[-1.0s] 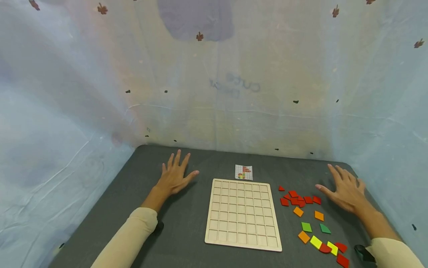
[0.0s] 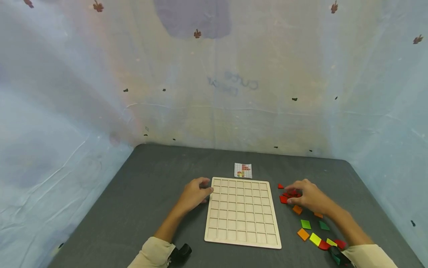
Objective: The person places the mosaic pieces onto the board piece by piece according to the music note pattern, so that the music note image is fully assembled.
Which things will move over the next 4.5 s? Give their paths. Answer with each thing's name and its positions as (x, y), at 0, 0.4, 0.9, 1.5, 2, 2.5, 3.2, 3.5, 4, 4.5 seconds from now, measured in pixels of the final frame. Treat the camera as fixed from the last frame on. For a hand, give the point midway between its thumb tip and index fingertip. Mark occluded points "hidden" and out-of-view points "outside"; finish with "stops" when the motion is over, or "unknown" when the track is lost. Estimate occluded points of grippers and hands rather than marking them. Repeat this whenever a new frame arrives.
red square tile: (284, 199) (284, 199) (284, 201) (280, 197) (269, 193) (258, 190) (247, 187) (244, 187) (242, 185) (241, 183)
left hand: (208, 184) (211, 190) (211, 191) (209, 196) stops
right hand: (283, 197) (279, 203) (281, 204) (278, 200) (267, 196) (254, 192) (244, 190) (241, 191) (239, 188) (239, 187)

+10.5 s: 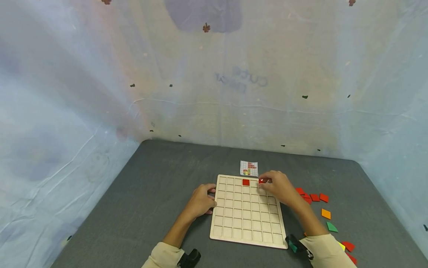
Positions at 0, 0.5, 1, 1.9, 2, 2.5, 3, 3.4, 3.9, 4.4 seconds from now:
right hand: (256, 184) (251, 184) (250, 184) (251, 185) (251, 185) (253, 185) (263, 185) (276, 185) (293, 184) (314, 187)

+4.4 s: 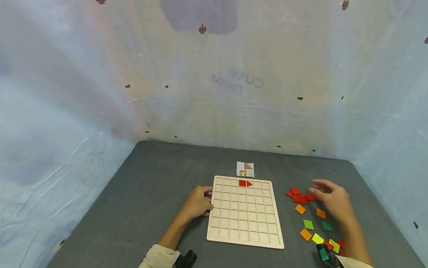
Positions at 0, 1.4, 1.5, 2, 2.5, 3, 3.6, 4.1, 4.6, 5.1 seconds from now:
red square tile: (319, 198) (319, 198) (319, 198) (320, 198) (316, 193) (303, 189) (281, 187) (267, 186) (255, 186) hidden
right hand: (309, 187) (319, 201) (319, 201) (321, 201) (315, 194) (301, 191) (280, 190) (266, 188) (253, 188) unknown

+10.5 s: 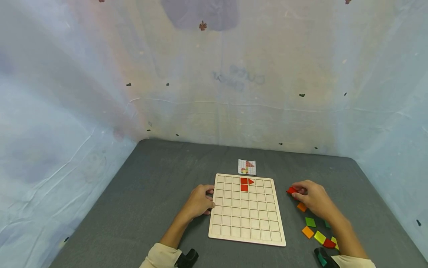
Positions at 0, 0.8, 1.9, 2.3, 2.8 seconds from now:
red square tile: (293, 190) (273, 188) (256, 189) (254, 189) hidden
right hand: (290, 193) (270, 189) (252, 188) (251, 188) unknown

